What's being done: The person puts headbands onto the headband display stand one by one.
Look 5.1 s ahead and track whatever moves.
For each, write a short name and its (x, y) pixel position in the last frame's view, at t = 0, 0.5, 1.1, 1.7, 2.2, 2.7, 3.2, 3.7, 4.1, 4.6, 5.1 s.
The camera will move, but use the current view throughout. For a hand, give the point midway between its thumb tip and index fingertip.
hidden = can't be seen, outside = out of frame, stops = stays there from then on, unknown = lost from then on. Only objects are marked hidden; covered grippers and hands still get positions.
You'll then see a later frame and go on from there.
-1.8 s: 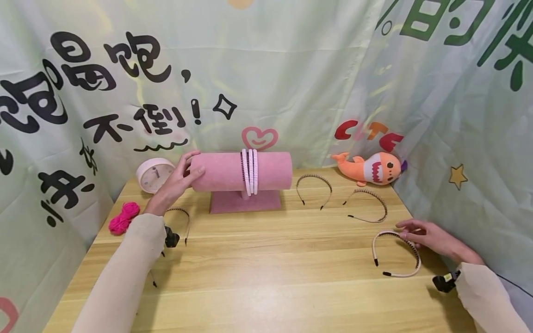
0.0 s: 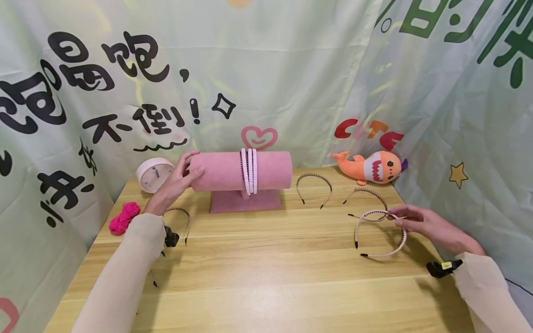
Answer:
wide pale pink headband: (381, 233) (371, 225) (344, 201) (320, 183) (308, 178) (300, 175) (294, 171) (290, 170) (289, 171) (288, 171) (277, 171)
right hand: (400, 217) (388, 209) (362, 186) (336, 168) (320, 163) (307, 159) (298, 154) (292, 152) (292, 155) (293, 158) (281, 158)

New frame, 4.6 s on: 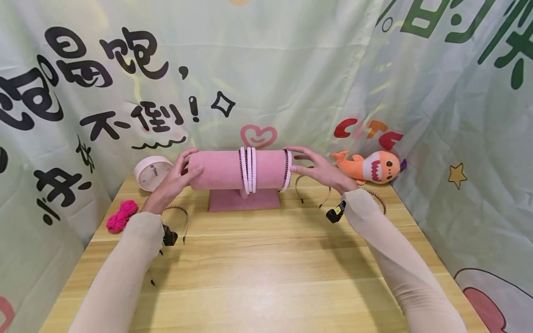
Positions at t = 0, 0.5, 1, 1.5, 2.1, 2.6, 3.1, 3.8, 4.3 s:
wide pale pink headband: (287, 170) (276, 170) (266, 171) (260, 171) stops
right hand: (293, 157) (281, 157) (268, 158) (262, 158) (270, 153) (307, 154) (352, 165) (384, 183) (386, 193)

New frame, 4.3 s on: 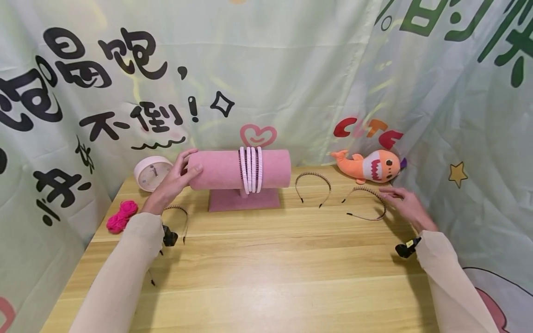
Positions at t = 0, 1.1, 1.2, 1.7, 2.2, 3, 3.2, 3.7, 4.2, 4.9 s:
thin beaded headband: (365, 203) (365, 203) (365, 203) (358, 201) (356, 200) (362, 203) (362, 203) (358, 201) (356, 196) (338, 179)
right hand: (386, 192) (383, 200) (384, 200) (384, 196) (375, 198) (384, 197) (384, 197) (382, 193) (376, 181) (349, 168)

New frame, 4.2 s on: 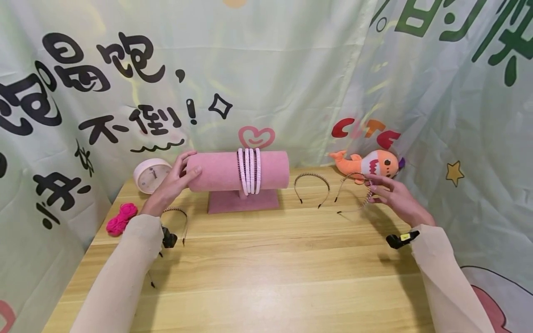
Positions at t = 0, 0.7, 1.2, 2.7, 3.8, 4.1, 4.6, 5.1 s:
thin beaded headband: (353, 195) (335, 179) (316, 173) (283, 170) (277, 170) (269, 170) (263, 171) (265, 171)
right hand: (374, 181) (347, 168) (325, 162) (286, 159) (280, 160) (272, 161) (268, 160) (289, 154)

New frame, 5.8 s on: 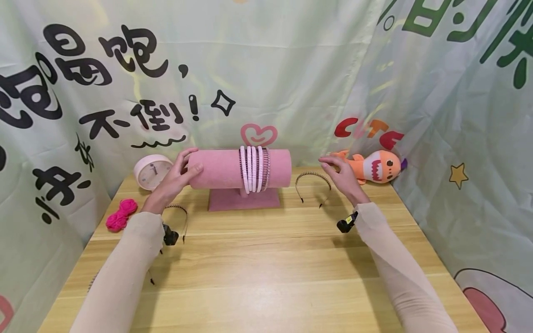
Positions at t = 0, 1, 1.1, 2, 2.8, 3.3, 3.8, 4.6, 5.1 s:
thin beaded headband: (313, 189) (313, 189) (313, 188) (315, 190) (318, 195) (320, 198) (319, 200) stops
right hand: (325, 161) (333, 184) (333, 184) (332, 186) (340, 182) (341, 184) (340, 187) (341, 189) (341, 193)

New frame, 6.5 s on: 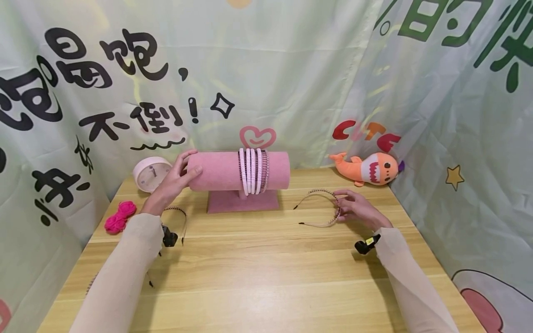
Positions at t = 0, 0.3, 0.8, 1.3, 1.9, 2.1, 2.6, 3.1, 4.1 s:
thin beaded headband: (318, 208) (318, 207) (315, 203) (308, 197) (300, 180) (296, 176) (291, 170) (286, 171) (277, 172)
right hand: (341, 198) (340, 195) (336, 190) (324, 183) (314, 167) (311, 163) (301, 157) (290, 159) (283, 159)

